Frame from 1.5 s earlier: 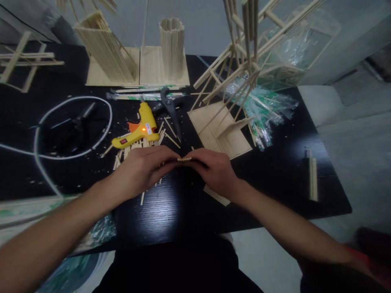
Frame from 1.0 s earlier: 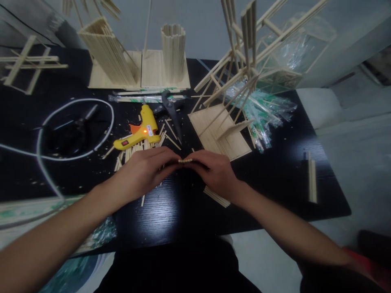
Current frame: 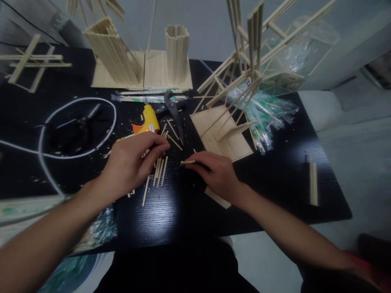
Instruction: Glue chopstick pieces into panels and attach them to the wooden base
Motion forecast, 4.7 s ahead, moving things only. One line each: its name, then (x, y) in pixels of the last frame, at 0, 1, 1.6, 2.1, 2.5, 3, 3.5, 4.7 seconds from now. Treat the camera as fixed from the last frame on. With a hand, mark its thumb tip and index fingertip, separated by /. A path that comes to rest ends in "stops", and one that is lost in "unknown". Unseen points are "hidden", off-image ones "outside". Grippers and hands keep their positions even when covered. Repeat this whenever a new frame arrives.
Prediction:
small glued chopstick panel: (188, 163) (192, 152) (192, 154) (191, 156) (189, 159) (186, 164) (185, 165) (189, 163)
left hand: (164, 147)/(166, 149) (169, 152)/(166, 153) (171, 153)/(169, 153) (169, 152)/(158, 164) (180, 165)/(182, 158) (180, 168)/(181, 169) (180, 167)/(177, 171) unknown
right hand: (187, 165)/(184, 164) (190, 157)/(193, 156) (189, 159)/(191, 156) (188, 161)/(190, 157) (187, 165)/(185, 162) (186, 167)/(182, 166) (178, 171)/(179, 166) (183, 159)/(186, 155)

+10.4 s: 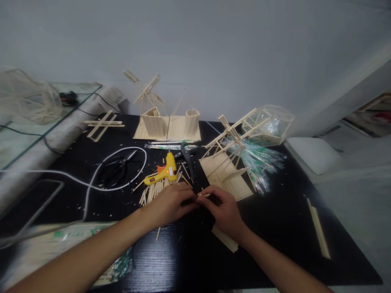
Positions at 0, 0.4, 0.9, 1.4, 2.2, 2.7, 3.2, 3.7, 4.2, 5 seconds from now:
small glued chopstick panel: (203, 195) (201, 194) (200, 192) (198, 189) (200, 187) (198, 191) (200, 191) (202, 195) (203, 193) (206, 188)
left hand: (198, 204)/(197, 204) (198, 202)/(191, 208) (192, 197)/(189, 200) (195, 193)/(196, 189) (190, 193)/(194, 191) (190, 191)/(194, 182) (195, 196)/(193, 200) (172, 189)/(175, 189) (164, 176)/(164, 166) (173, 178)/(171, 187)
right hand: (198, 197)/(199, 198) (200, 194)/(199, 192) (211, 184)/(205, 184) (210, 187)/(204, 185) (210, 185)/(207, 182) (200, 195)/(203, 185) (202, 194)/(204, 187) (204, 192)/(205, 191) (201, 195)/(204, 188) (203, 194)/(206, 187)

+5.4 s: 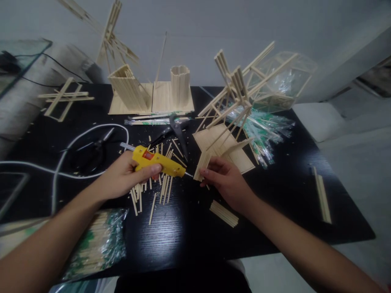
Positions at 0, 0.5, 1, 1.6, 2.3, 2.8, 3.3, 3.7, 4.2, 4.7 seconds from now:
small glued chopstick panel: (202, 167) (201, 167) (200, 169) (196, 175) (193, 182) (198, 173) stops
yellow hot glue gun: (154, 162) (155, 162) (154, 161) (152, 157) (146, 150) (148, 145) (154, 150) stops
short chopstick piece: (152, 208) (152, 208) (152, 208) (152, 208) (152, 208) (152, 208) (152, 208) (152, 208) (161, 206) (170, 194)
left hand: (159, 168)/(157, 177) (159, 170)/(154, 180) (160, 168)/(152, 179) (157, 163)/(147, 178) (154, 153)/(150, 167) (148, 156)/(146, 148) (153, 161)/(150, 147) (144, 181)/(149, 187) (155, 193)/(155, 200) (151, 185)/(153, 193)
right hand: (200, 171)/(200, 166) (199, 172)/(200, 164) (197, 176)/(198, 166) (195, 182)/(195, 172) (193, 191)/(192, 179) (195, 179)/(194, 174) stops

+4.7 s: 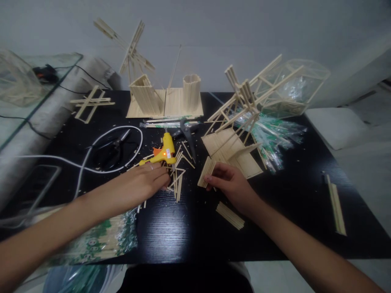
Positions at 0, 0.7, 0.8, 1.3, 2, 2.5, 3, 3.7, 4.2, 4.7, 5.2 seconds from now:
small glued chopstick panel: (207, 173) (204, 176) (203, 177) (201, 179) (200, 179) (204, 177) (202, 177) (201, 181) stops
short chopstick piece: (179, 192) (193, 176) (192, 177) (194, 178) (194, 178) (198, 177) (196, 177) (195, 181) stops
left hand: (162, 182)/(164, 190) (196, 171)/(192, 169) (197, 172)/(192, 170) (197, 173)/(194, 171) (196, 175)/(196, 173) (196, 180)/(197, 178) (193, 181)/(193, 179) (191, 183)/(195, 183) (193, 185)/(195, 187) stops
right hand: (204, 179)/(203, 174) (200, 182)/(200, 176) (200, 183)/(199, 176) (198, 186)/(198, 178) (197, 186)/(197, 179) (200, 181)/(199, 176) (200, 182)/(199, 178) (199, 184)/(197, 183) (196, 188)/(196, 180) (195, 184)/(195, 185) (196, 185)/(195, 184)

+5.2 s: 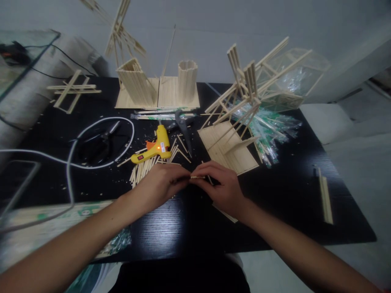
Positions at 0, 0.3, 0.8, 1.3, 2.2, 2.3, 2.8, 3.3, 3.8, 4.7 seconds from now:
left hand: (188, 179)/(191, 182) (190, 180)/(192, 181) (191, 179)/(193, 179) (189, 180)/(192, 179) (190, 179)/(192, 178) (190, 180)/(192, 176) (191, 178)/(195, 173) (190, 177)/(196, 171) (187, 173)/(192, 167) (189, 179)/(191, 179)
right hand: (192, 180)/(191, 179) (190, 184)/(192, 173) (194, 180)/(194, 177) (196, 179)/(193, 178) (196, 178)/(194, 176) (197, 177)/(195, 175) (204, 174)/(196, 174) (208, 175)/(197, 175) (209, 177)/(197, 178) (197, 176)/(199, 175)

